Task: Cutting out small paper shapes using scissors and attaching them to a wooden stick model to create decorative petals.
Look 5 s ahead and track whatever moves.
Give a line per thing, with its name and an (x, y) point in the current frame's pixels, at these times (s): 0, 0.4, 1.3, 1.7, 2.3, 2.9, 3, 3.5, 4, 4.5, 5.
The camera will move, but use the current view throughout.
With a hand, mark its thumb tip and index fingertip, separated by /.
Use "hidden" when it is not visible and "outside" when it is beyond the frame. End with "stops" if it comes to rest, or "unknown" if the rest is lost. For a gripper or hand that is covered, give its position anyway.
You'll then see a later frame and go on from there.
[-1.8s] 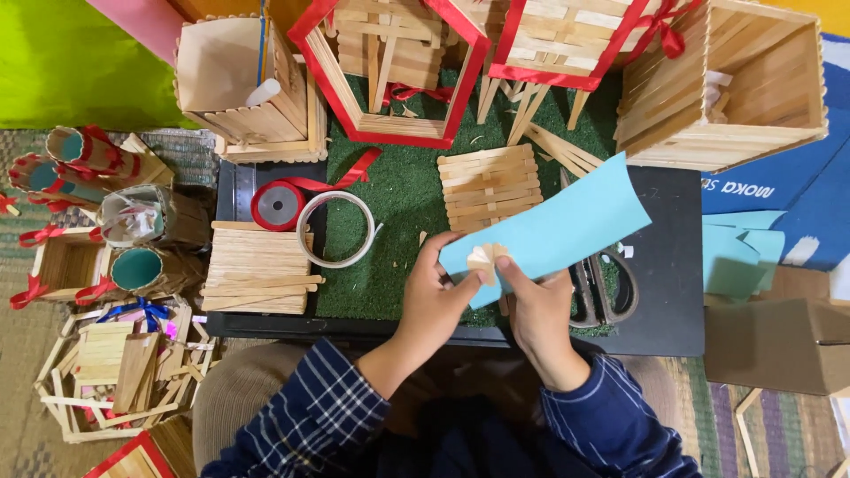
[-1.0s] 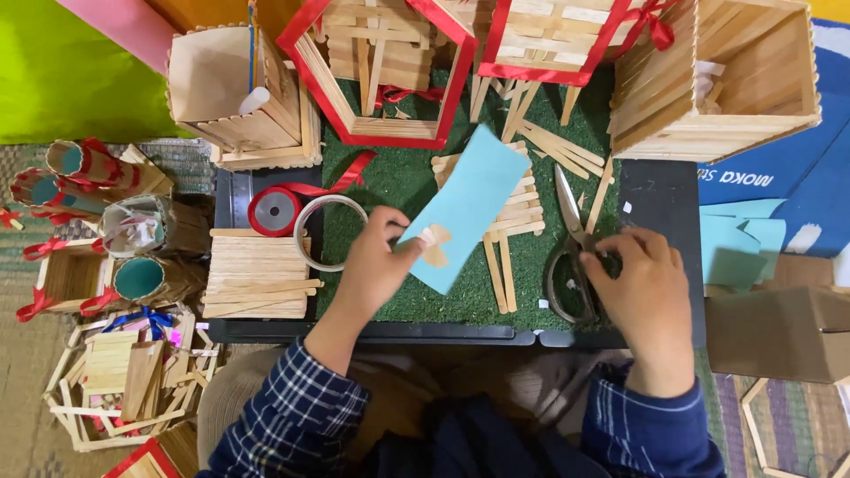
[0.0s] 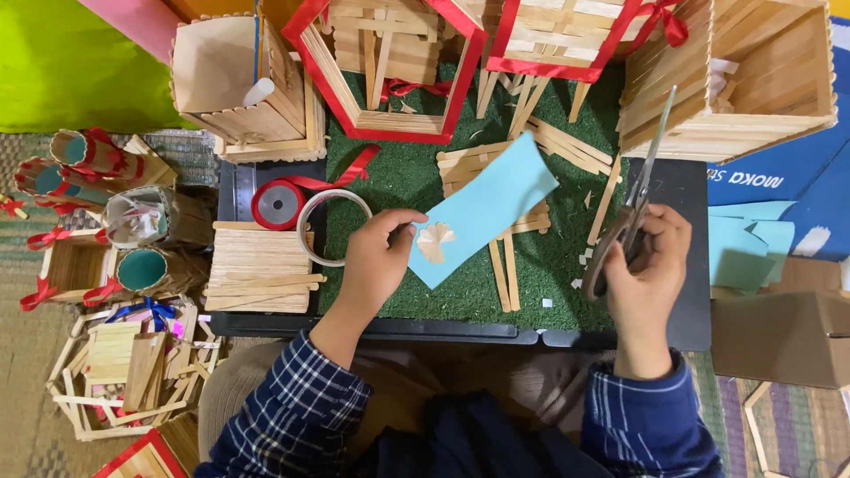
light blue paper strip with wooden flower: (481, 210) (472, 241) (487, 240) (460, 232) (453, 224) (457, 227) stops
scissors: (634, 210) (657, 218) (596, 220) (547, 238) (535, 242) (539, 242) stops
left hand: (411, 232)/(423, 220) (400, 221)/(429, 219) (408, 227)/(409, 189) (387, 208)/(395, 192) (396, 218)/(391, 178) (387, 213)/(399, 191) (387, 213)/(400, 194) (392, 216)/(401, 195) stops
right hand: (609, 245)/(632, 223) (610, 234)/(635, 219) (575, 240)/(586, 242) (552, 253)/(568, 254) (545, 256)/(562, 255) stops

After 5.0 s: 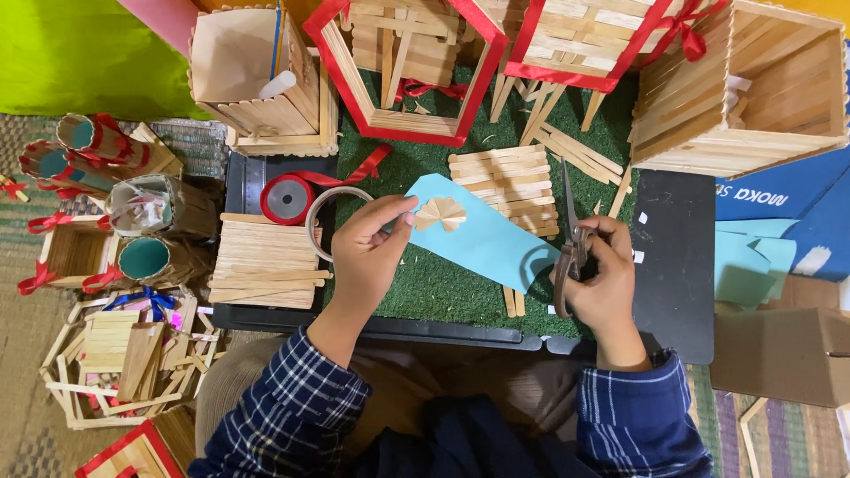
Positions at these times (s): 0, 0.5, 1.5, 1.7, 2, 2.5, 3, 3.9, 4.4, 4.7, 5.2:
light blue paper strip with wooden flower: (474, 234) (475, 233) (474, 234) (473, 239) (471, 238) (471, 244) (469, 246) (470, 248) (471, 247) (472, 250) (485, 257)
scissors: (572, 240) (572, 241) (571, 241) (570, 240) (561, 241) (561, 243) (560, 243) (559, 244) (563, 241) (567, 240) (591, 237)
left hand: (411, 216)/(418, 196) (411, 215)/(418, 195) (419, 225)/(411, 186) (429, 235)/(400, 168) (437, 237)/(409, 179) (437, 237)/(420, 196) (427, 237)/(425, 197) (427, 240)/(422, 198) (426, 237)/(422, 201) (426, 238)/(420, 204) (437, 252)/(422, 207)

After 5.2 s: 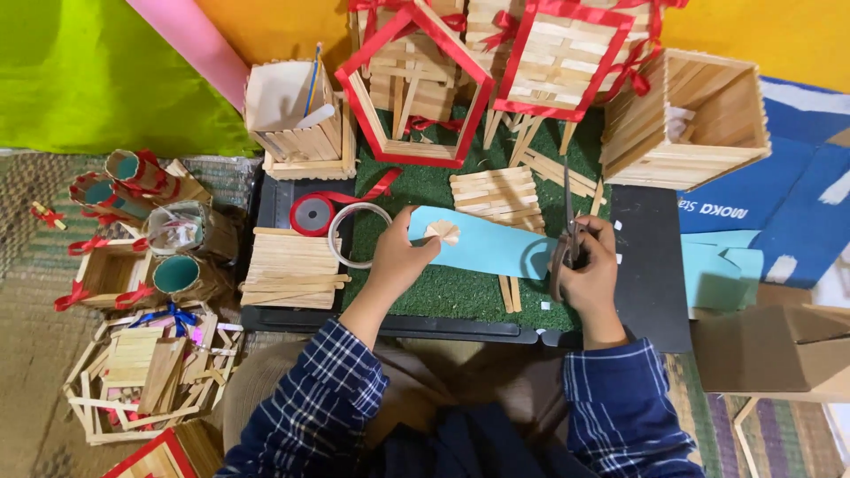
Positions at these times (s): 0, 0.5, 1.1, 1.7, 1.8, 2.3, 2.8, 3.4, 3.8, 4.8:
light blue paper strip with wooden flower: (481, 243) (486, 249) (484, 255) (484, 250) (484, 249) (485, 250) (485, 251) (486, 253) (482, 261) (482, 261)
scissors: (568, 228) (568, 227) (568, 229) (572, 227) (573, 226) (573, 227) (573, 227) (572, 227) (568, 226) (595, 225)
left hand: (441, 239)/(427, 208) (444, 240)/(432, 201) (440, 245)/(430, 206) (440, 242)/(432, 203) (440, 240)/(432, 202) (438, 241)/(433, 207) (438, 242)/(435, 208) (438, 245)/(432, 209) (401, 231)/(400, 194) (385, 251)/(378, 236)
right hand: (547, 257)/(564, 254) (552, 256)/(564, 258) (554, 253)/(565, 256) (558, 249)/(567, 254) (559, 248)/(568, 253) (559, 249)/(567, 254) (559, 250)/(569, 256) (558, 250)/(566, 254) (552, 245)/(562, 252) (567, 233)/(579, 235)

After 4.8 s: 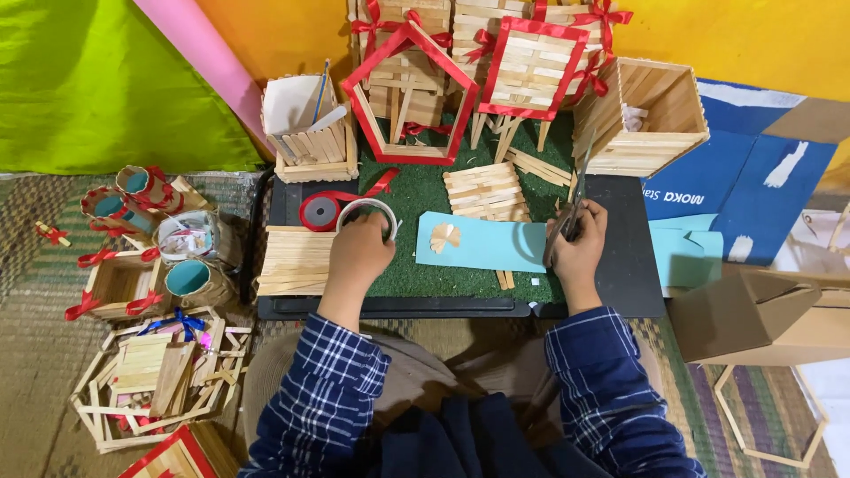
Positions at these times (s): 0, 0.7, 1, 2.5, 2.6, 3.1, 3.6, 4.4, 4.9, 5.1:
light blue paper strip with wooden flower: (482, 242) (482, 242) (482, 242) (478, 235) (478, 236) (475, 219) (474, 211) stops
scissors: (574, 208) (576, 209) (573, 208) (574, 198) (577, 198) (587, 203) (493, 236) (483, 236) stops
white tape roll: (365, 224) (370, 209) stops
wooden popsicle stick: (572, 186) (572, 186) (572, 186) (572, 186) (572, 186) (572, 186) (458, 244) (444, 227) (451, 238) (451, 237)
left hand: (391, 243)/(383, 231) (388, 220)/(381, 221) (388, 223)/(383, 224) (435, 229)/(449, 209) (436, 225)/(444, 207) (427, 206)/(433, 198) (456, 225)/(463, 226) (436, 219)/(439, 190) (450, 231)/(454, 199) (450, 227)/(454, 198)
right hand: (551, 218)/(562, 219) (552, 219)/(564, 220) (548, 218)/(561, 221) (567, 219)/(583, 210) (569, 221)/(585, 211) (567, 224)/(578, 222) (478, 260)/(482, 259) (498, 264)/(467, 255) (496, 258)/(460, 251) (495, 259)/(459, 252)

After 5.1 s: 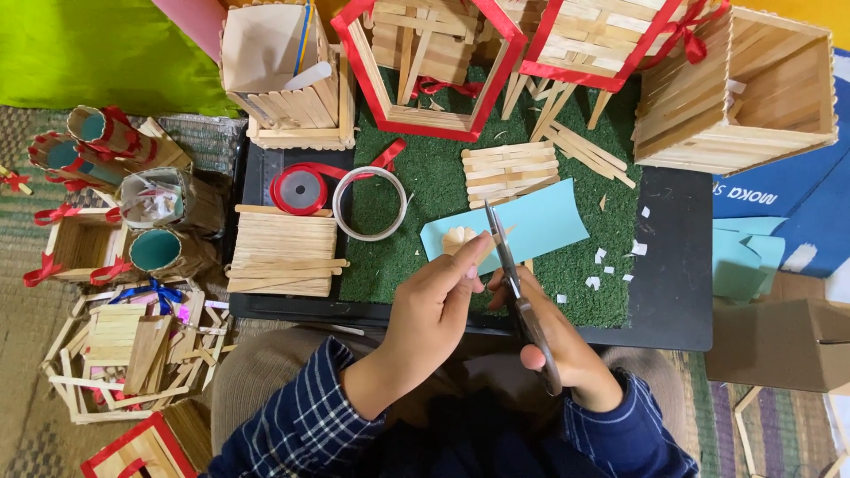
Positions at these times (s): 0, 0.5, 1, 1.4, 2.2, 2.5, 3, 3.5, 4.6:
scissors: (514, 288) (511, 288) (512, 288) (513, 288) (513, 286) (511, 280) (553, 273) (562, 253) (505, 295)
wooden popsicle stick: (471, 252) (471, 252) (475, 255) (478, 255) (478, 252) (475, 255) (491, 296) (475, 245) (423, 237)
left hand: (476, 274)/(488, 238) (476, 275)/(486, 236) (477, 276)/(490, 238) (479, 278)/(493, 239) (475, 277)/(496, 239) (472, 260)/(493, 229) (488, 294)/(503, 292) (504, 251)/(510, 239) (461, 241)/(462, 234)
right hand: (539, 361)/(481, 289) (537, 362)/(479, 288) (533, 363)/(485, 294) (536, 365)/(484, 304) (526, 354)/(487, 285) (517, 349)/(492, 309) (517, 297)/(519, 295) (522, 273)/(522, 273) (526, 370)/(485, 312)

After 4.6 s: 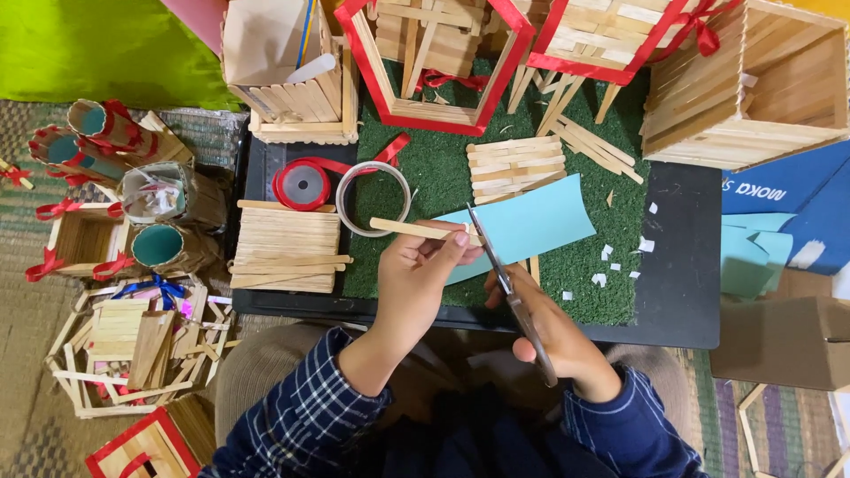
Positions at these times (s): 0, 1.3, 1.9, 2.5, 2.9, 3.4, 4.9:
scissors: (509, 291) (506, 290) (505, 290) (505, 291) (506, 293) (507, 298) (547, 293)
wooden popsicle stick: (426, 231) (431, 259) (431, 261) (431, 263) (427, 261) (425, 262) (471, 270)
left hand: (465, 235)/(466, 228) (466, 255)/(455, 252) (463, 255)/(455, 256) (463, 255)/(457, 256) (464, 258)/(454, 257) (460, 259)/(450, 258) (491, 279)/(497, 263)
right hand: (529, 367)/(488, 307) (532, 352)/(480, 281) (527, 359)/(477, 286) (521, 359)/(478, 287) (531, 368)/(482, 303) (536, 366)/(478, 280) (539, 347)/(529, 310)

